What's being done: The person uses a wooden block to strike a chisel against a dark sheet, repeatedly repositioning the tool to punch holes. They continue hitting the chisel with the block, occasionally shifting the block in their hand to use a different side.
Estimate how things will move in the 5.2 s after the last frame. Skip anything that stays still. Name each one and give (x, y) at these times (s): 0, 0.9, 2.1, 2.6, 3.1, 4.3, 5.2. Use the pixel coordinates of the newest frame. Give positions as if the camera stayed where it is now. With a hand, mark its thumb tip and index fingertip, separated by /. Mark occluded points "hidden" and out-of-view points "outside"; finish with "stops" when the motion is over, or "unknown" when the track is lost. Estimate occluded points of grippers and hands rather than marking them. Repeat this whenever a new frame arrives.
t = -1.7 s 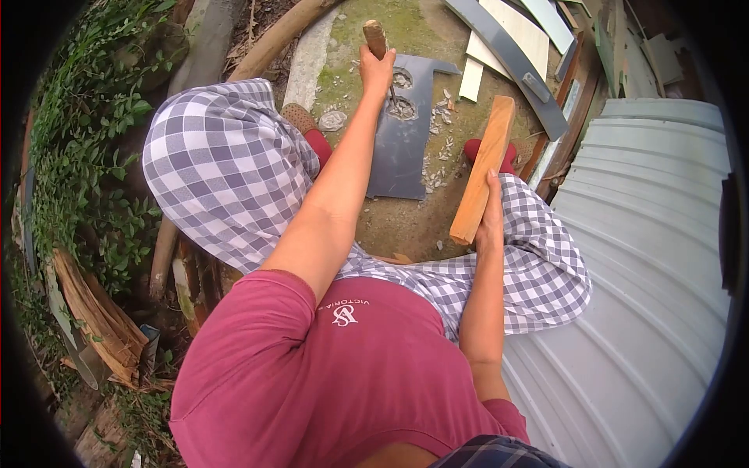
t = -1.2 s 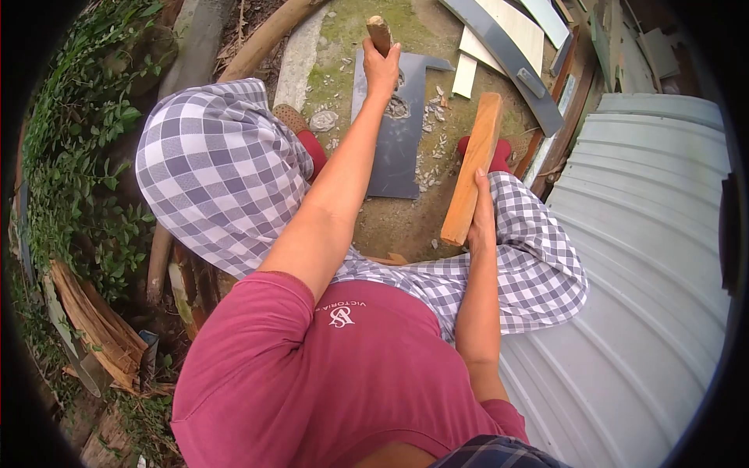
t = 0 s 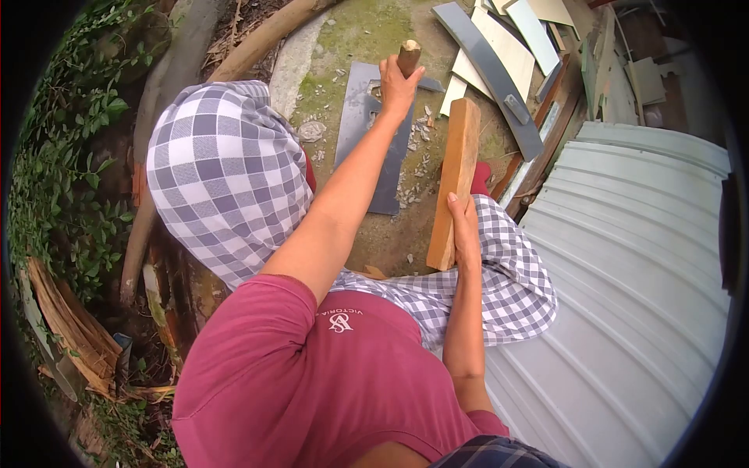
wooden-handled chisel: (404, 68) (415, 82) (408, 80) (409, 77) (408, 84) (409, 79) (388, 70)
long wooden block: (454, 184) (472, 120) (491, 186) (600, 135) (445, 109) (497, 170) (427, 117)
left hand: (422, 69)/(398, 62) (432, 81)/(417, 68) (425, 81)/(411, 68) (426, 80)/(418, 66) (429, 88)/(424, 73) (427, 79)/(412, 67) (403, 70)/(384, 61)
right hand: (453, 195)/(456, 190) (472, 131)/(476, 129) (493, 203)/(486, 195) (589, 164)/(574, 123) (449, 112)/(446, 120) (510, 177)/(485, 170) (447, 109)/(432, 129)

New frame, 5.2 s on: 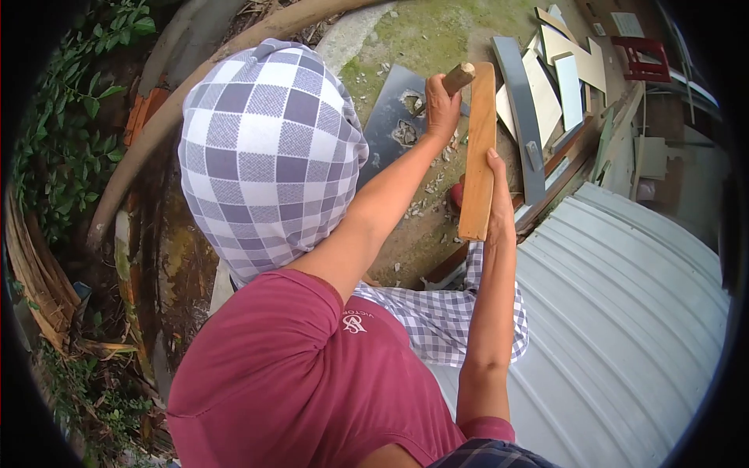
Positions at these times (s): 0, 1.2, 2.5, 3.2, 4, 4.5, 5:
wooden-handled chisel: (446, 88) (455, 114) (452, 94) (435, 70) (428, 69) (441, 75) (450, 95)
long wooden block: (480, 152) (490, 156) (474, 237) (463, 236) (460, 232) (458, 229) (597, 159)
left hand: (460, 92)/(446, 77) (469, 121)/(465, 103) (468, 98)/(454, 81) (453, 77)/(433, 62) (448, 75)/(425, 58) (460, 82)/(438, 66) (468, 96)/(452, 80)
right hand: (503, 154)/(478, 163) (489, 176)/(498, 168) (477, 250)/(463, 242) (461, 250)/(458, 239) unknown

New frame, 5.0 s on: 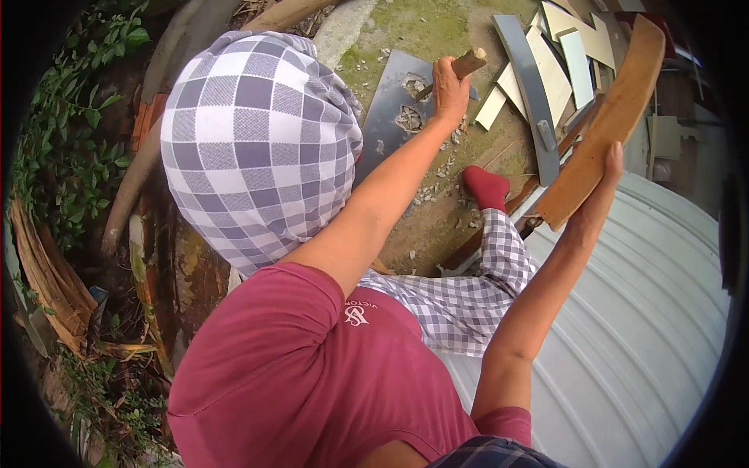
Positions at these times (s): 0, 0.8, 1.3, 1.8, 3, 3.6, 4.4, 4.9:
wooden-handled chisel: (452, 74) (452, 74) (456, 75) (434, 54) (435, 75) (440, 86) (448, 87) (436, 74)
long wooden block: (609, 129) (508, 90) (526, 72) (507, 189) (495, 194) (482, 129) (607, 161) (497, 167)
left hand: (470, 74)/(453, 59) (467, 78)/(456, 63) (470, 79)/(459, 64) (450, 65)/(430, 52) (452, 85)/(433, 71) (459, 92)/(443, 78) (462, 97)/(446, 82) (453, 88)/(436, 73)
right hand: (608, 143)/(589, 131) (545, 75)/(535, 80) (544, 77)/(536, 83) (510, 206)/(497, 196) (494, 208)/(491, 195) (479, 145)/(491, 132) (597, 158)/(609, 140) (487, 189)/(496, 174)

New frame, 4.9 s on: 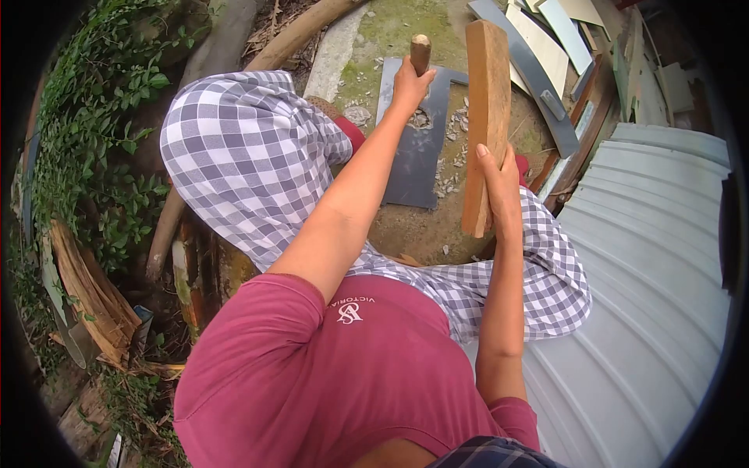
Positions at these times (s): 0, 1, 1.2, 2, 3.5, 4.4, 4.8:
wooden-handled chisel: (418, 64) (406, 68) (412, 71) (416, 72) (440, 85) (394, 65) (411, 69)
long wooden block: (487, 126) (506, 163) (502, 162) (501, 163) (553, 96) (509, 160) (497, 156)
left hand: (437, 72)/(419, 63) (424, 65)/(403, 58) (433, 71)/(410, 58) (436, 74)/(413, 59) (452, 91)/(439, 79) (412, 60)/(396, 59) (429, 72)/(410, 64)
right hand: (478, 147)/(492, 137) (506, 172)/(499, 166) (502, 171)/(496, 166) (499, 171)/(495, 167) (534, 117)/(553, 102) (505, 170)/(503, 165) (492, 169)/(496, 162)

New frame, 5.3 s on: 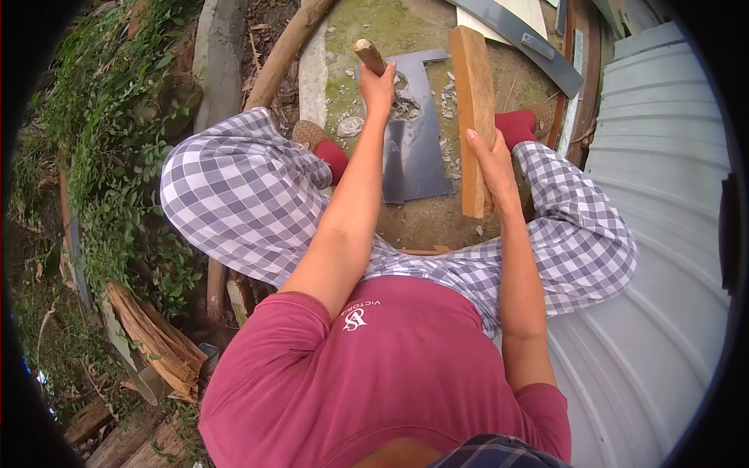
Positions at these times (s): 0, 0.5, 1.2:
wooden-handled chisel: (376, 67) (379, 66) (405, 69)
long wooden block: (474, 119) (474, 96) (471, 51)
left hand: (394, 63)/(375, 62) (399, 63)/(379, 63) (419, 72)/(402, 67)

